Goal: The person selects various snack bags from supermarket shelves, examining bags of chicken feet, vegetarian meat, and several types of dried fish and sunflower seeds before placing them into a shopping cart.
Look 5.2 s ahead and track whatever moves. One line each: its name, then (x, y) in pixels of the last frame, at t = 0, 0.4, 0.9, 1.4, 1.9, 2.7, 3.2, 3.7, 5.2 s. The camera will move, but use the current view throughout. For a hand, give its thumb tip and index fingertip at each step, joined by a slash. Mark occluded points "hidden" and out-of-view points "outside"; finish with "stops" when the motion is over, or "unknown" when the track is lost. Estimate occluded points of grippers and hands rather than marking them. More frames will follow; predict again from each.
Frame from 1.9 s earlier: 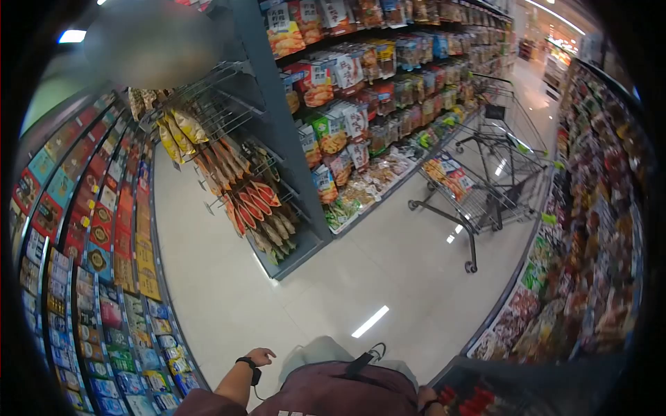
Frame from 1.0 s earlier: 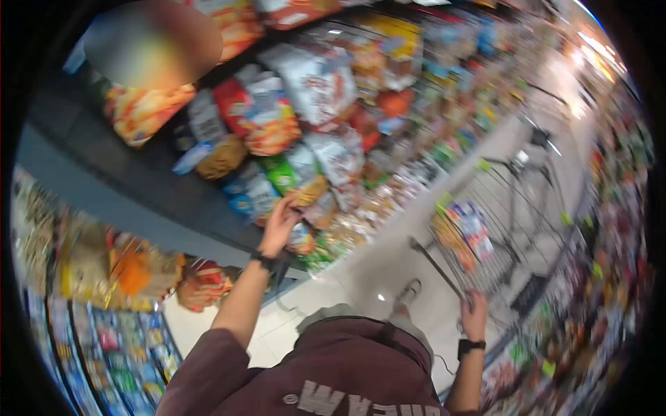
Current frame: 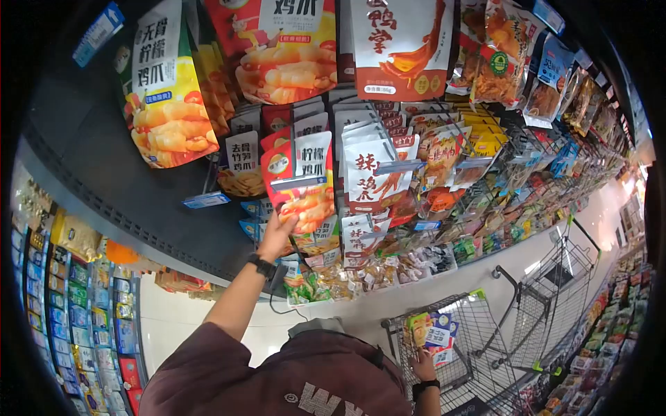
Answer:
red lemon chicken feet bag: (301, 181) (323, 236) (431, 269) (430, 274) (447, 297) (458, 292) (438, 285) (483, 359) (418, 332)
white spicy chicken feet bag: (380, 175) (380, 175) (380, 175) (380, 175) (380, 175) (380, 175) (380, 175) (380, 175) (410, 250)
left hand: (298, 217)/(294, 204) (311, 268)/(316, 255) (388, 294)/(395, 271) (399, 299)/(414, 292) (411, 317)/(420, 306) (433, 322)/(446, 280) (417, 293)/(426, 286) (357, 203)/(350, 189) (382, 245)/(384, 231)
right hand: (411, 359)/(419, 346) (414, 339)/(417, 331) (422, 294)/(428, 279) (433, 314)/(456, 294) (432, 333)/(435, 319) (425, 333)/(446, 312) (434, 321)/(432, 310) (476, 370)/(475, 365) (435, 312)/(445, 299)

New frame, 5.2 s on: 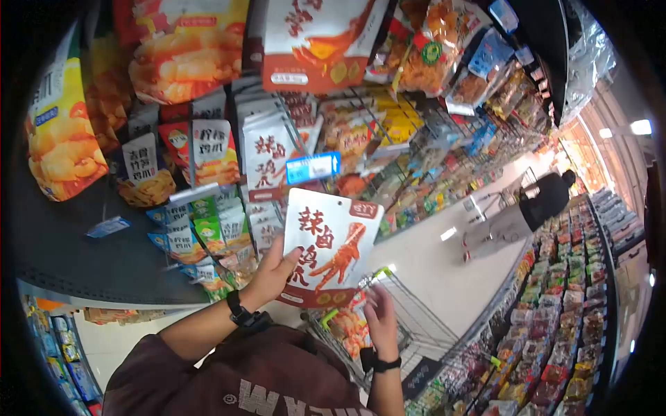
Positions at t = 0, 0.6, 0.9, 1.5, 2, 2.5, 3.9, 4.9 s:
white spicy chicken feet bag: (328, 248) (346, 269) (330, 276) (404, 294) (400, 320) (434, 316) (373, 304) (373, 304)
white spicy chicken feet bag: (271, 156) (271, 156) (271, 156) (271, 156) (271, 156) (271, 156) (276, 152) (343, 253)
left hand: (297, 249)/(298, 232) (324, 324)/(327, 270) (317, 297)/(329, 282) (373, 315)/(368, 273) (409, 337)/(408, 323) (387, 328)/(380, 317) (276, 183)/(258, 176) (312, 263)/(321, 262)
right hand: (365, 305)/(371, 290) (340, 313)/(345, 290) (349, 323)/(371, 297) (390, 334)/(392, 322) (417, 354)/(421, 335) (440, 345)/(438, 338) (355, 336)/(351, 326) (354, 283)/(352, 271)

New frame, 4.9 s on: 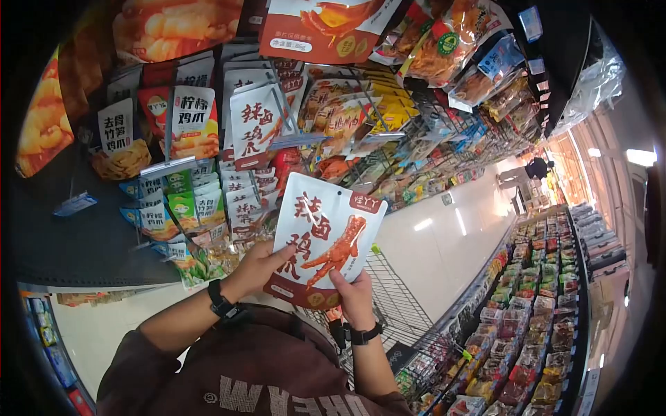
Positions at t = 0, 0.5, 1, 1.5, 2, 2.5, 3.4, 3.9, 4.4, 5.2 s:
white spicy chicken feet bag: (325, 241) (302, 224) (321, 257) (328, 218) (353, 247) (433, 296) (359, 272) stops
white spicy chicken feet bag: (256, 125) (256, 125) (256, 125) (256, 125) (256, 125) (256, 125) (256, 125) (259, 121) (256, 131) (399, 293)
left hand: (292, 250)/(301, 250) (314, 293)/(312, 225) (303, 267)/(323, 253) (331, 276)/(336, 237) (325, 266)/(333, 255) (307, 269)/(305, 265) (331, 269)/(327, 260) (269, 157)/(255, 147) (261, 151)/(260, 158) (413, 306)/(407, 297)
right hand: (334, 274)/(333, 261) (296, 310)/(304, 266) (325, 295)/(327, 278) (315, 284)/(325, 263) (346, 286)/(357, 266) (438, 319)/(436, 310) (365, 373)/(359, 366) (390, 367)/(385, 365) (392, 363)/(386, 356) (424, 328)/(418, 306)

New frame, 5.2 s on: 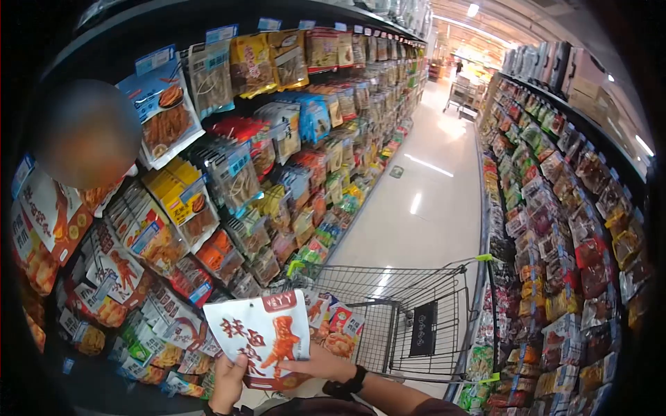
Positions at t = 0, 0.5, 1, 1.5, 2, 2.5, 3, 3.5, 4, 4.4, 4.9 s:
white spicy chicken feet bag: (262, 339) (276, 313) (263, 322) (281, 301) (259, 339) (285, 311) (347, 278) (309, 314) stops
white spicy chicken feet bag: (111, 281) (111, 281) (111, 281) (111, 281) (111, 281) (111, 281) (111, 281) (111, 281) (110, 277) (107, 289) (120, 332)
left hand: (239, 354)/(242, 345) (300, 387)/(262, 329) (258, 369)/(262, 349) (269, 378)/(226, 338) (227, 380)/(228, 364) (178, 373)/(178, 355) (117, 345)/(121, 337) (115, 328)/(114, 318) (124, 294)/(118, 291) (112, 302)/(116, 298) (134, 342)/(144, 337)
right hand: (286, 367)/(279, 345) (283, 377)/(284, 333) (299, 380)/(295, 345) (295, 375)/(291, 356) (262, 392)/(263, 370) (261, 365)/(263, 358) (301, 325)/(312, 314) (313, 375)/(332, 360) (296, 380)/(308, 365) (278, 375)/(286, 360) (168, 360)/(172, 338)

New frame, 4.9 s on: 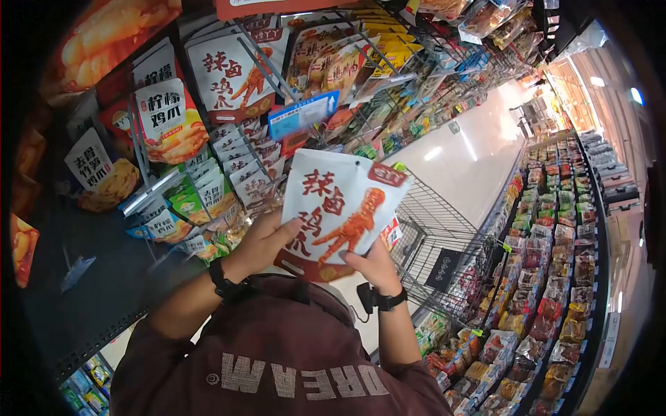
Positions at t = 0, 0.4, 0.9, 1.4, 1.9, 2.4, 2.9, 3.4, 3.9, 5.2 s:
white spicy chicken feet bag: (338, 215) (363, 200) (358, 200) (414, 211) (480, 230) (463, 210) (480, 204) stops
yellow vegetarian meat bag: (338, 72) (338, 72) (338, 72) (338, 72) (338, 72) (338, 72) (338, 72) (339, 67) (393, 132) (458, 213)
left hand: (297, 219)/(306, 210) (308, 234)/(300, 195) (320, 239)/(330, 226) (346, 249)/(354, 239) (336, 228)/(332, 221) (392, 226)/(382, 213) (369, 135)/(329, 125) (354, 102)/(331, 91) (400, 166)/(377, 146) (464, 231)/(457, 218)
right hand: (344, 252)/(353, 219) (353, 235)/(354, 226) (359, 246)/(373, 221) (376, 248)/(376, 234) (450, 245)/(452, 237) (426, 223)/(428, 221) (420, 257)/(420, 248) (427, 241)/(427, 231) (435, 232)/(433, 225) (473, 241)/(463, 224)

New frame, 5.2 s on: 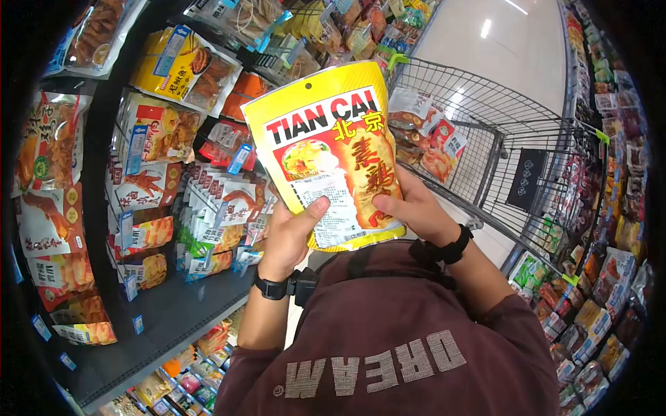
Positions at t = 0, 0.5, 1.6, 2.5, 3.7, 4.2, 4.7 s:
yellow vegetarian meat bag: (331, 158) (345, 177) (426, 154) (395, 132) (395, 132) (395, 132) hidden
yellow vegetarian meat bag: (161, 132) (161, 132) (161, 132) (161, 132) (176, 123) (179, 130) (236, 158)
left hand: (325, 199)/(323, 173) (339, 204)/(341, 188) (264, 229)/(265, 239) (282, 271)/(285, 278) (171, 155)/(164, 164) (155, 164)/(154, 158) (185, 201)/(182, 183)
right hand: (375, 199)/(362, 166) (376, 206)/(368, 187) (440, 156)/(431, 157) (421, 166)/(416, 159) (397, 173)/(403, 161) (376, 162)/(375, 152) (212, 194)/(213, 174)

